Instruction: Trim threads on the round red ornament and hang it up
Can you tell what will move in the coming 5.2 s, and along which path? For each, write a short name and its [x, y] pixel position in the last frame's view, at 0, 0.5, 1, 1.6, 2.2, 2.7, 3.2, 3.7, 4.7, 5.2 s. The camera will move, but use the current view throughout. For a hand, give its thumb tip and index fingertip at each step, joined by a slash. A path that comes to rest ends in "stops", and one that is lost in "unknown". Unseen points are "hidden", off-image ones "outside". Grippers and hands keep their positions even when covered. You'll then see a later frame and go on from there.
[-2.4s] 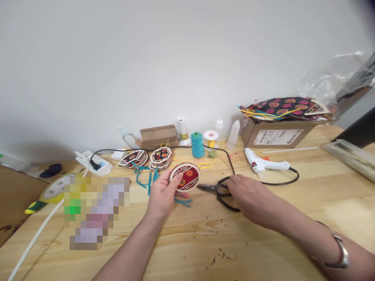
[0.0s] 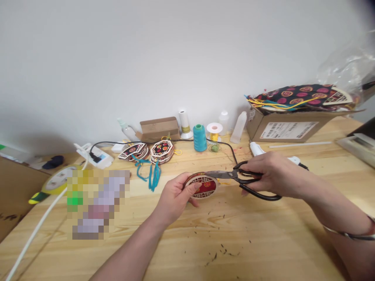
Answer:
round red ornament: [202, 186] [202, 185] [202, 187] [201, 187] [200, 187] [200, 187] [203, 190] [203, 190] [197, 183] [195, 180]
black-handled scissors: [235, 175] [235, 174] [230, 176] [229, 172] [228, 172] [227, 171] [226, 173] [226, 171] [263, 186] [333, 198]
left hand: [201, 182]/[204, 180] [202, 183]/[205, 180] [202, 184]/[205, 182] [201, 183]/[204, 181] [201, 183]/[204, 182] [200, 183]/[205, 178] [203, 186]/[208, 180] [203, 186]/[208, 184] [197, 178]/[199, 173] [194, 173]/[195, 171]
right hand: [242, 188]/[251, 184] [239, 190]/[250, 182] [236, 191]/[238, 181] [235, 183]/[243, 177] [234, 177]/[244, 174] [233, 183]/[241, 173] [235, 187]/[239, 174] [234, 182]/[241, 170] [272, 201]/[274, 195] [330, 197]/[328, 194]

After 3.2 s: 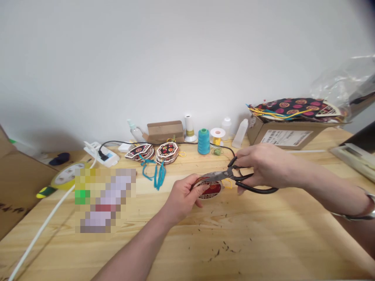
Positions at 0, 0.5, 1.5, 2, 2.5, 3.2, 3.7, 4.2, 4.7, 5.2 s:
round red ornament: [208, 188] [208, 188] [203, 181] [201, 179] [201, 184] [208, 181] [225, 168] [241, 171] [238, 174] [164, 149]
black-handled scissors: [229, 173] [229, 171] [262, 187] [323, 199] stops
left hand: [208, 184]/[212, 180] [208, 184]/[212, 184] [203, 177]/[204, 173] [201, 172]/[200, 171] [197, 175]/[199, 174] [202, 174]/[204, 175] [185, 154]/[169, 142] [182, 152]/[163, 145] [179, 160]/[165, 146] unknown
right hand: [238, 186]/[241, 175] [237, 181]/[243, 171] [271, 201]/[273, 195] [323, 199]/[322, 197] [219, 185]/[213, 186] [220, 178]/[219, 184] [239, 167]/[239, 175] [256, 171]/[255, 178] [252, 172]/[251, 180] [174, 144]/[178, 152]

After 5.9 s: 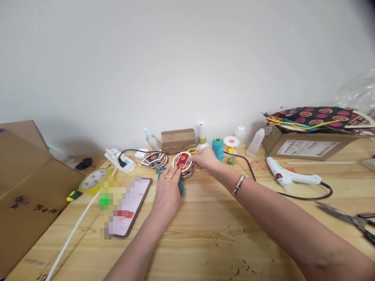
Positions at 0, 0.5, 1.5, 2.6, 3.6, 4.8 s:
white glue gun: [287, 176] [287, 176] [287, 176] [286, 171] [309, 173] [309, 173]
small green thread ball: [231, 161] [231, 161] [231, 161] [231, 161] [231, 161] [238, 206]
left hand: [173, 182]/[182, 169] [175, 181]/[183, 169] [176, 174]/[182, 169] [227, 190]/[222, 205] [223, 188]/[220, 205] [214, 176]/[222, 175]
right hand: [189, 158]/[193, 163] [191, 158]/[195, 160] [184, 165]/[185, 163] [282, 177]/[284, 164] [252, 152]/[255, 155] [240, 209]/[231, 209]

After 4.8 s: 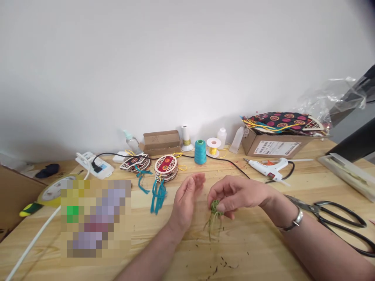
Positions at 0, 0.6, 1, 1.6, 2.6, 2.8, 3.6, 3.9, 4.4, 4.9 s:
small green thread ball: [216, 206] [224, 170] [229, 172] [236, 175] hidden hidden [231, 183] stops
left hand: [194, 179]/[203, 177] [217, 194]/[216, 201] [217, 203]/[216, 209] [195, 183]/[199, 185] [210, 189]/[211, 197] [214, 191]/[214, 201] [212, 193]/[213, 200] [210, 188]/[211, 189] [210, 186]/[211, 188] [214, 192]/[216, 196]
right hand: [216, 209]/[209, 209] [223, 168]/[221, 169] [228, 166]/[229, 172] [233, 156]/[225, 172] [223, 172]/[220, 175] [227, 180]/[216, 172] [244, 157]/[244, 163] [228, 169]/[225, 173] [222, 180]/[222, 190] [229, 166]/[229, 174]

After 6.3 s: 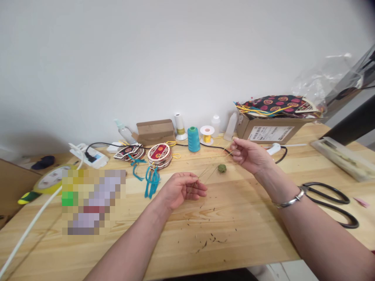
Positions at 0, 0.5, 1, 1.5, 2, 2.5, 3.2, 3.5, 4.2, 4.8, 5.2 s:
left hand: [198, 179]/[197, 180] [198, 180]/[198, 179] [199, 179]/[197, 181] [200, 180]/[199, 184] [193, 176]/[192, 178] [195, 176]/[193, 179] [182, 164]/[183, 154] [178, 161]/[178, 154] [200, 172]/[203, 177] [199, 171]/[200, 175] [202, 173]/[205, 177]
right hand: [233, 139]/[236, 144] [237, 140]/[242, 142] [241, 134]/[242, 138] [239, 135]/[240, 140] [226, 150]/[228, 153] [229, 140]/[234, 148] [219, 156]/[224, 163] [201, 166]/[205, 175] [200, 167]/[199, 175] [201, 168]/[198, 165] [204, 165]/[206, 172]

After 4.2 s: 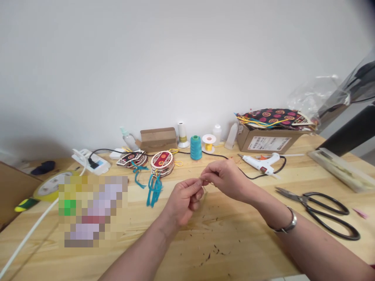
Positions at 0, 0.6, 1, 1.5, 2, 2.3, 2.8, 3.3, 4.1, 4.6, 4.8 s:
right hand: [204, 175]/[204, 183] [205, 176]/[202, 173] [208, 173]/[210, 180] [203, 178]/[200, 175] [223, 152]/[224, 156] [233, 144]/[234, 147] [237, 141]/[240, 147] [228, 157]/[220, 155] [211, 176]/[207, 181] [209, 177]/[206, 182] [206, 178]/[204, 184]

